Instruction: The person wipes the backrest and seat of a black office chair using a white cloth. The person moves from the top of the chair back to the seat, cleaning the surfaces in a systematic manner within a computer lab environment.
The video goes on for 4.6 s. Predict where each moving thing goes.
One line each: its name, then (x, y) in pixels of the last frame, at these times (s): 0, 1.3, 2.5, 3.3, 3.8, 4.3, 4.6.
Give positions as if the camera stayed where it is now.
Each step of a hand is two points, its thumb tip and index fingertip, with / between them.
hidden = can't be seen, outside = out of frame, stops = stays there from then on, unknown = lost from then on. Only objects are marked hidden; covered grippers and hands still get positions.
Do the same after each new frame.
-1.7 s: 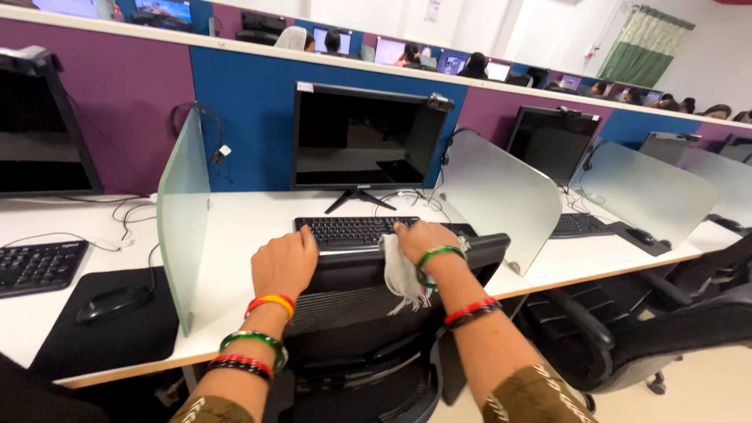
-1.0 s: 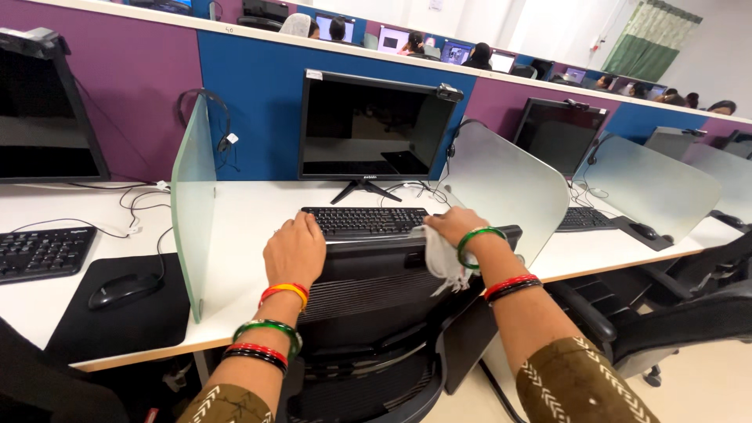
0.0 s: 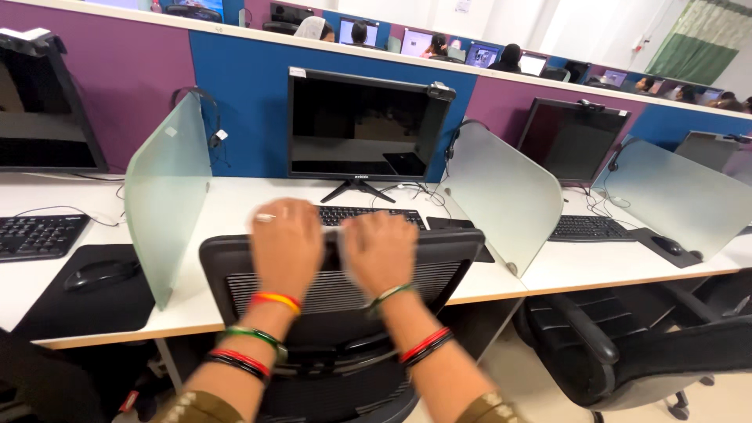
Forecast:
white cloth: (343, 249) (473, 238) (325, 245) (226, 263) (225, 257) (268, 243) (297, 253)
black mesh-back office chair: (338, 311) (363, 304) (350, 310) (338, 311) (333, 313) (342, 312) (329, 314)
left hand: (313, 216)/(309, 213) (422, 256)/(417, 218) (318, 251)/(310, 221) (192, 268)/(181, 264) (201, 252)/(186, 235) (300, 232)/(285, 239) (337, 234)/(324, 243)
right hand: (351, 231)/(361, 229) (471, 235)/(474, 228) (335, 217)/(339, 213) (280, 222)/(294, 246) (278, 226)/(291, 249) (348, 210)/(359, 227) (349, 210)/(359, 228)

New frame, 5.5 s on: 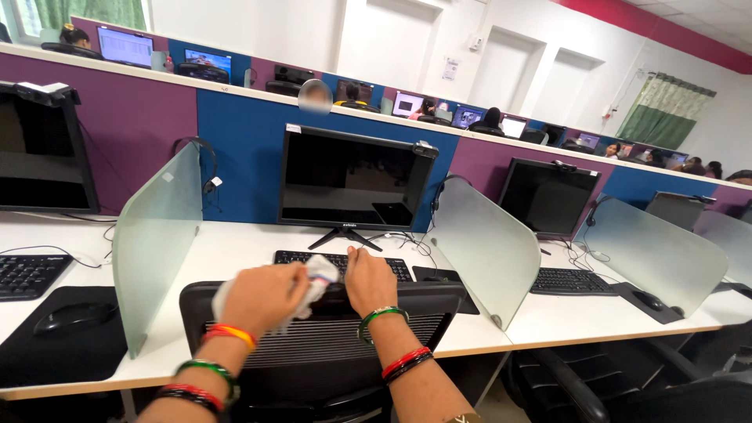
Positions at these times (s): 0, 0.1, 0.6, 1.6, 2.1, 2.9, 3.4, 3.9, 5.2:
white cloth: (294, 286) (284, 286) (309, 293) (261, 297) (313, 302) (314, 301) (295, 307) (316, 304) (336, 302)
black mesh-back office chair: (320, 352) (322, 350) (326, 358) (334, 362) (328, 362) (328, 364) (333, 364) (328, 362) (319, 361)
left hand: (305, 273)/(298, 280) (286, 263)/(279, 273) (324, 275)/(315, 285) (253, 258)/(249, 274) (322, 274)/(314, 286) (327, 279)/(316, 293) (348, 278)/(332, 299) (360, 275)/(342, 300) (379, 276)/(362, 299)
right hand: (351, 248)/(357, 265) (354, 247)/(360, 263) (361, 248)/(366, 263) (362, 254)/(367, 270) (362, 257)/(367, 271) (362, 258)/(367, 274) (364, 258)/(368, 275) (374, 262)/(379, 271) (399, 258)/(400, 273)

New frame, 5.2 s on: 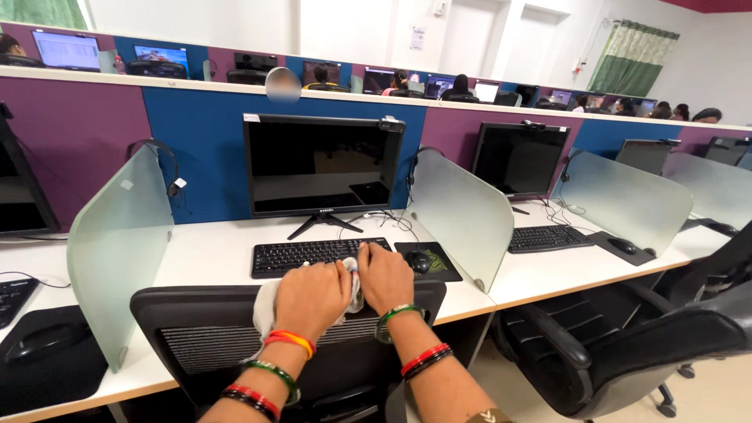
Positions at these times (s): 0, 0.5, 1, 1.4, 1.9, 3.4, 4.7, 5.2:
white cloth: (300, 296) (339, 295) (267, 296) (297, 296) (225, 301) (267, 323) (317, 311) (392, 297)
black mesh-back office chair: (288, 358) (290, 359) (306, 359) (306, 360) (316, 357) (281, 370) (285, 363) (285, 361)
left hand: (342, 265)/(328, 290) (382, 268)/(368, 291) (258, 264)/(250, 289) (302, 269)/(291, 290) (202, 266)/(199, 285) (248, 256)/(250, 264) (291, 260)/(280, 285) (293, 260)/(282, 288)
right hand: (364, 243)/(368, 258) (399, 248)/(399, 267) (402, 244)/(400, 259) (336, 250)/(345, 276) (338, 256)/(344, 273) (278, 281)/(293, 289) (318, 270)/(333, 275) (394, 258)/(403, 268)

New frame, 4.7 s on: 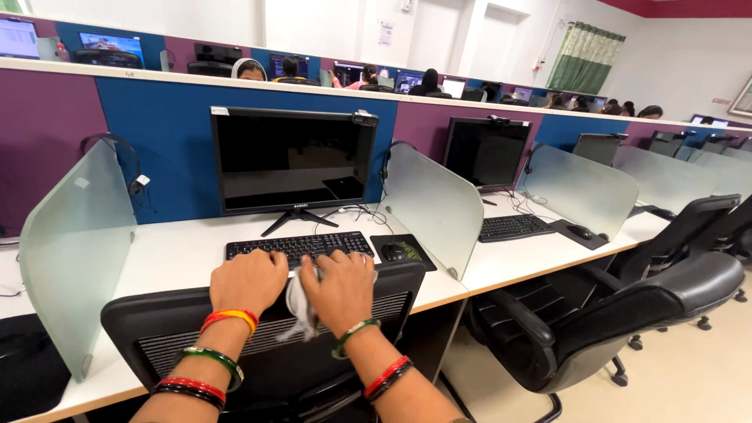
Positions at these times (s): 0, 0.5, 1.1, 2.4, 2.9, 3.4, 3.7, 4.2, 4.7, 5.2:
white cloth: (303, 300) (373, 284) (367, 284) (306, 295) (393, 277) (318, 300) (385, 273) (310, 297) (379, 273) (364, 285)
left hand: (273, 252)/(263, 278) (276, 252)/(264, 281) (279, 253)/(268, 279) (284, 248)/(271, 280) (285, 251)/(274, 278) (284, 253)/(273, 278) (284, 254)/(273, 280) (289, 252)/(279, 276) (286, 252)/(275, 278) (280, 254)/(270, 281)
right hand: (303, 260)/(317, 265) (374, 246)/(383, 257) (376, 259)/(379, 256) (302, 264)/(316, 269) (401, 255)/(402, 254) (323, 262)/(329, 266) (395, 255)/(395, 253) (308, 264)/(319, 268) (382, 250)/(387, 244) (370, 258)/(370, 247)

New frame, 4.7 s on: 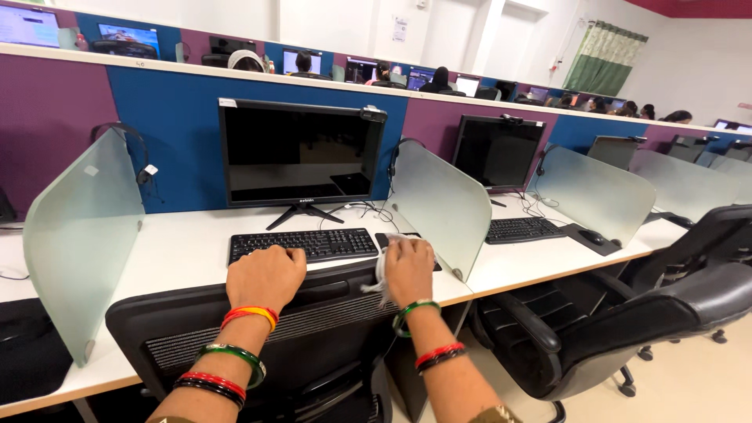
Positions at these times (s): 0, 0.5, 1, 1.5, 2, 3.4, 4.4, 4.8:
white cloth: (385, 273) (370, 285) (315, 298) (333, 290) (336, 291) (276, 315) (345, 293) (354, 257)
left hand: (292, 248)/(280, 274) (286, 250)/(274, 277) (284, 247)/(273, 271) (227, 255)/(216, 278) (215, 262)/(206, 285) (215, 260)/(205, 285) (223, 265)/(217, 287) (222, 263)/(214, 288)
right hand: (390, 249)/(395, 243) (377, 258)/(377, 246) (315, 261)/(326, 264) (337, 257)/(339, 250) (342, 284)/(350, 263) (259, 276)/(282, 287) (345, 259)/(350, 260) (320, 282)/(326, 255)

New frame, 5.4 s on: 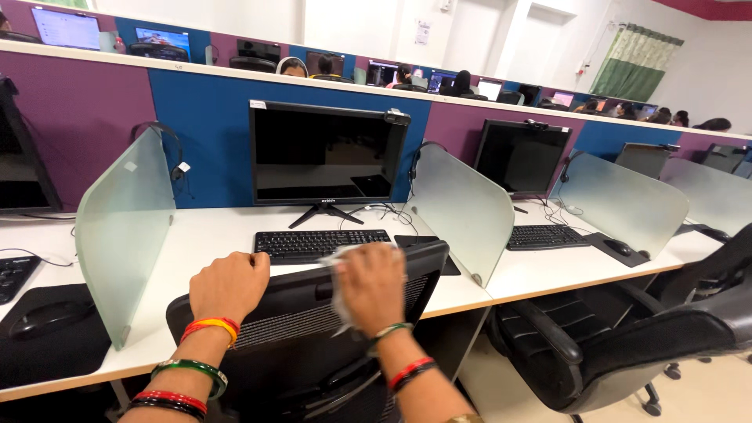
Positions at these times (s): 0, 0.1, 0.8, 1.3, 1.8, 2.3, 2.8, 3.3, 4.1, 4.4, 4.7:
white cloth: (350, 282) (383, 270) (412, 252) (340, 265) (311, 260) (344, 259) (389, 277) (308, 304) (333, 289) (398, 276) (296, 295)
black mesh-back office chair: (311, 338) (309, 338) (310, 341) (314, 340) (314, 341) (312, 339) (314, 338) (327, 332) (327, 343) (312, 346) (324, 343)
left hand: (257, 257)/(251, 275) (258, 256)/(250, 276) (261, 252)/(255, 270) (259, 253)/(248, 275) (262, 253)/(252, 273) (262, 252)/(253, 274) (259, 253)/(250, 276) (256, 249)/(249, 267) (250, 251)/(244, 267) (203, 265)/(199, 276) (207, 269)/(209, 281)
right hand: (342, 263)/(349, 256) (384, 253)/(385, 247) (399, 255)/(411, 230) (336, 309)/(319, 265) (294, 325)/(286, 284) (330, 324)/(315, 270) (394, 258)/(397, 244) (293, 263)/(311, 274) (321, 259)/(332, 269) (400, 244)/(404, 245) (283, 274)/(297, 282)

